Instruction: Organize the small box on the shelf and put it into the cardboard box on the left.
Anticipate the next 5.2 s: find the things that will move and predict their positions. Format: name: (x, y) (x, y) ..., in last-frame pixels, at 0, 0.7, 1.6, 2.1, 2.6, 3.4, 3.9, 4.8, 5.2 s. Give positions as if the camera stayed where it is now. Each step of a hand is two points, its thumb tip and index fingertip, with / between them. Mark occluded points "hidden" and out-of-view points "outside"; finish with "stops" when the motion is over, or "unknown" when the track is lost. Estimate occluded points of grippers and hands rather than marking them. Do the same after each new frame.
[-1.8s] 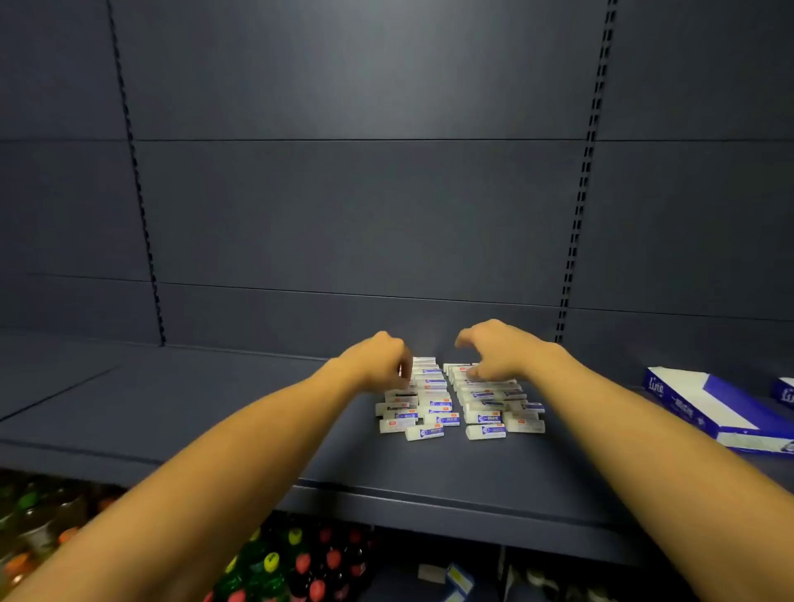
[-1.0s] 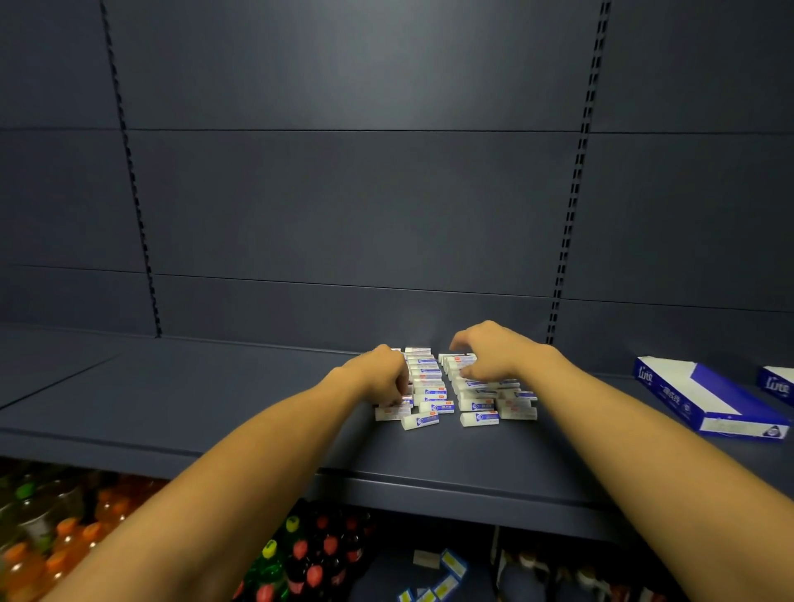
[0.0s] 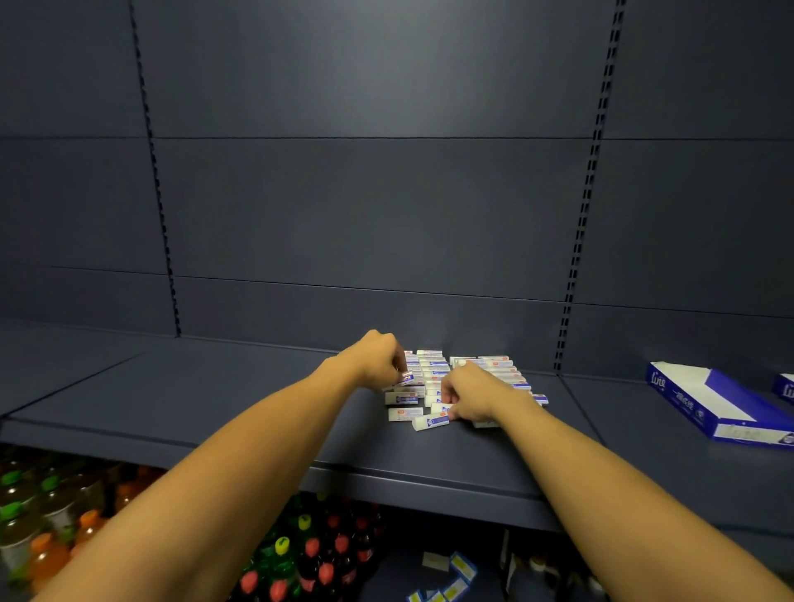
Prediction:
small white box with blue label: (407, 376) (431, 363) (670, 402) (748, 420) (713, 375) (684, 366) (674, 374) (675, 381) (667, 379)
small white box with blue label: (442, 410) (485, 372) outside outside outside (743, 371) (722, 369) (722, 368) (716, 364)
left hand: (394, 373)/(400, 372) (419, 362)/(423, 362) (655, 390)/(658, 393) (743, 414)/(729, 401) (703, 370)/(700, 366) (678, 359)/(675, 364) (672, 367)/(669, 369) (666, 365)/(663, 361) (658, 345)/(652, 348)
right hand: (452, 417)/(449, 405) (503, 373)/(490, 367) outside outside outside (743, 375)/(732, 371) (724, 373)/(713, 369) (724, 372)/(713, 367) (726, 364)/(708, 364)

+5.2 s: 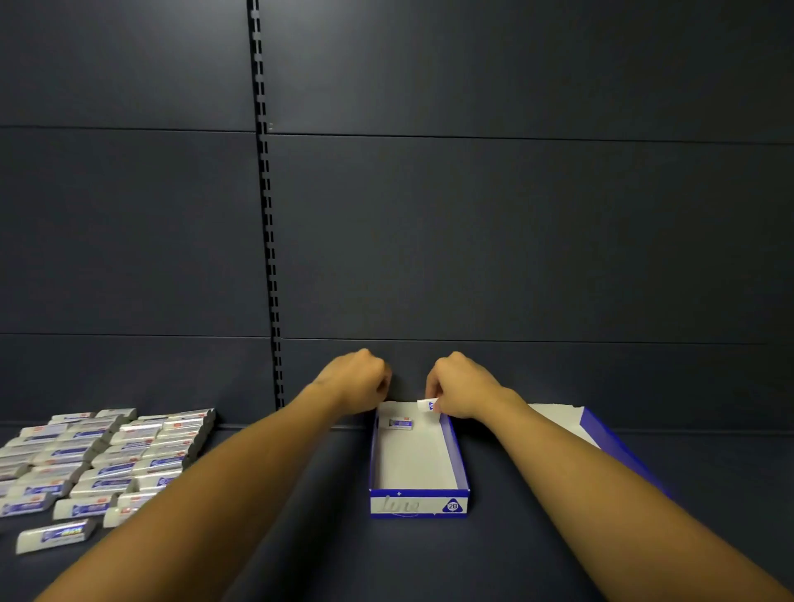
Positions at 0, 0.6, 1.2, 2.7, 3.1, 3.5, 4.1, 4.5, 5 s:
small white box with blue label: (428, 405) (417, 419) (418, 420) hidden (429, 422) stops
left hand: (376, 383)/(378, 386) (336, 394)/(327, 402) (331, 402)/(324, 408) (194, 435)/(196, 429) (51, 486)/(54, 467) outside outside outside outside
right hand: (446, 402)/(432, 402) (430, 405)/(423, 402) (422, 411)/(420, 405) (321, 418)/(313, 412) (225, 459)/(220, 448) (80, 530)/(85, 511) (12, 517)/(13, 505) (18, 462)/(13, 454) (15, 476)/(13, 466)

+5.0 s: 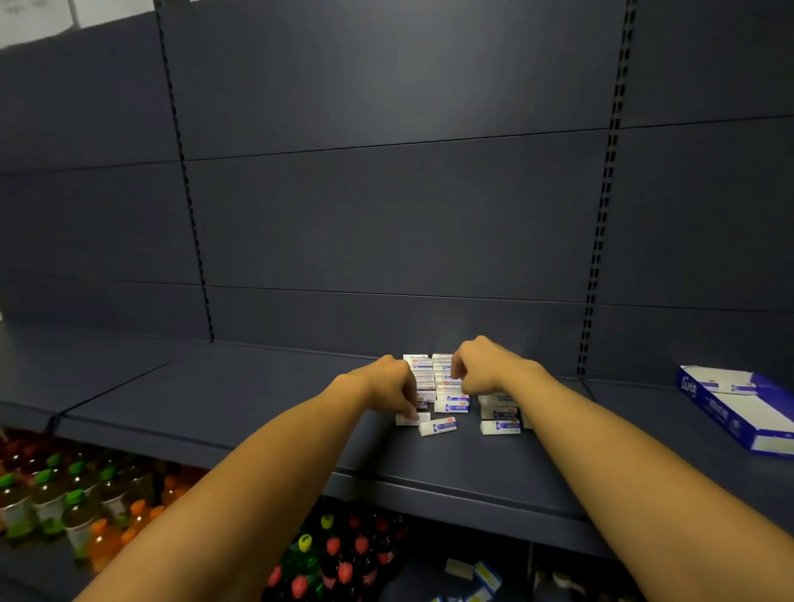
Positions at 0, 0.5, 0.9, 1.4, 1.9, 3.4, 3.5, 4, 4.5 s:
small white box with blue label: (411, 420) (411, 415) (385, 387) (377, 392) (427, 403) (734, 462) (739, 456) (734, 395) (721, 359)
small white box with blue label: (437, 426) (437, 426) (434, 427) (433, 419) (493, 425) outside outside outside outside
left hand: (412, 415)/(411, 404) (406, 417)/(408, 408) (379, 388)/(380, 380) (370, 394)/(370, 386) (423, 419)/(425, 397) (726, 470)/(716, 455) (731, 463)/(723, 447) (729, 400)/(721, 390) (717, 365)/(711, 355)
right hand: (471, 384)/(456, 379) (474, 397)/(457, 393) (444, 431)/(436, 411) (442, 426)/(439, 417) (505, 431)/(503, 419) outside outside outside outside

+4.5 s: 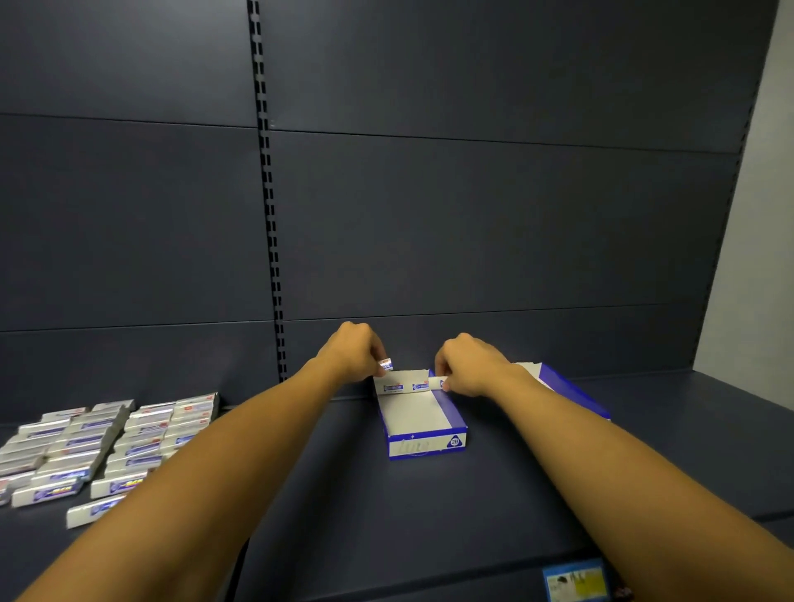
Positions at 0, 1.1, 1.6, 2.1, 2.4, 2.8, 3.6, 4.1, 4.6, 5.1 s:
small white box with blue label: (385, 365) (399, 385) (400, 393) (399, 394) (396, 395) stops
small white box with blue label: (438, 382) (424, 365) (423, 371) (415, 375) (411, 378) (413, 376) (408, 389) (409, 393) (419, 392) (419, 392)
left hand: (382, 371)/(381, 361) (394, 388)/(395, 378) (395, 388)/(396, 383) (394, 390)/(394, 379) (392, 386)/(393, 380) (391, 383)/(386, 375) (346, 361)/(344, 364) (340, 365)/(337, 367) (314, 377)/(312, 378) (260, 414)/(256, 415)
right hand: (443, 383)/(440, 376) (432, 368)/(428, 363) (432, 374)/(428, 369) (426, 375)/(418, 372) (425, 374)/(414, 373) (425, 371)/(415, 371) (416, 373)/(410, 369) (409, 379)/(406, 373) (411, 364)/(406, 364) (348, 382)/(341, 377)

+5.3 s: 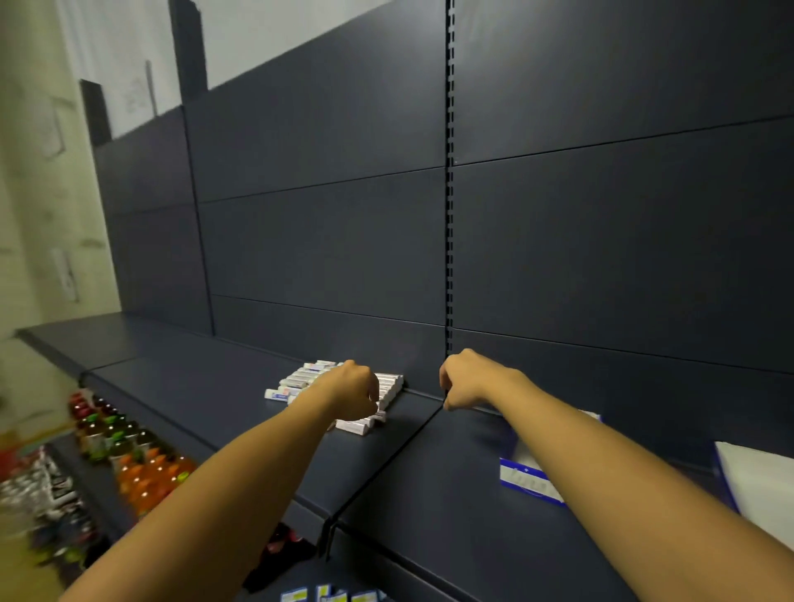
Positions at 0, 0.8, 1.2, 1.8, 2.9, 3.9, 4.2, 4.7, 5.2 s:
small white box with blue label: (277, 396) (277, 396) (277, 396) (277, 396) (279, 397) (275, 388) (284, 374) (320, 393) (352, 425)
small white box with blue label: (301, 403) (301, 403) (301, 403) (301, 403) (301, 403) (297, 403) (314, 385) (346, 415) (404, 483)
left hand: (369, 403)/(375, 402) (217, 417)/(227, 416) (200, 418)/(207, 418) (255, 385)/(271, 379) (274, 398)/(282, 388) (269, 387)/(278, 381) (279, 374)/(286, 370) (314, 393)/(320, 392) (340, 418)/(355, 422)
right hand: (452, 405)/(451, 394) (305, 411)/(301, 404) (283, 403)/(281, 398) (301, 391)/(297, 381) (295, 398)/(295, 386) (292, 403)/(292, 398) (309, 385)/(311, 380) (338, 418)/(340, 411) (393, 488)/(398, 479)

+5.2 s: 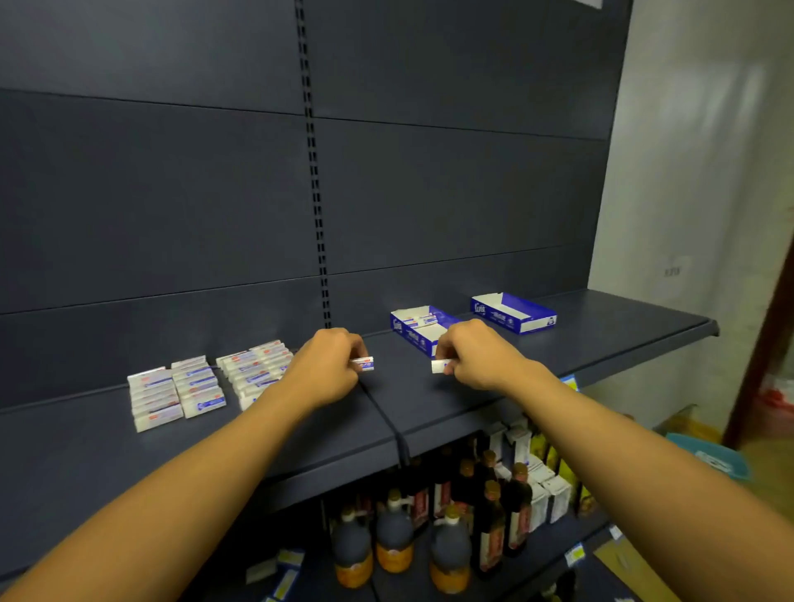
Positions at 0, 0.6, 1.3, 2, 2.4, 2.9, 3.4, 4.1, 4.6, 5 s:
small white box with blue label: (362, 364) (426, 357) (425, 307) (412, 306) (419, 305) (419, 320) (416, 322) stops
small white box with blue label: (442, 366) (488, 357) (464, 309) (433, 307) stops
left hand: (346, 366)/(362, 361) (413, 360)/(419, 354) (418, 307)/(417, 304) (404, 308)/(407, 306) (412, 304)/(415, 301) (415, 318)/(416, 317) (412, 323)/(412, 319) (414, 323)/(411, 317) (414, 322)/(410, 318) (387, 305)/(387, 302)
right hand: (448, 368)/(441, 364) (497, 359)/(490, 350) (470, 311)/(465, 306) (437, 308)/(432, 304) stops

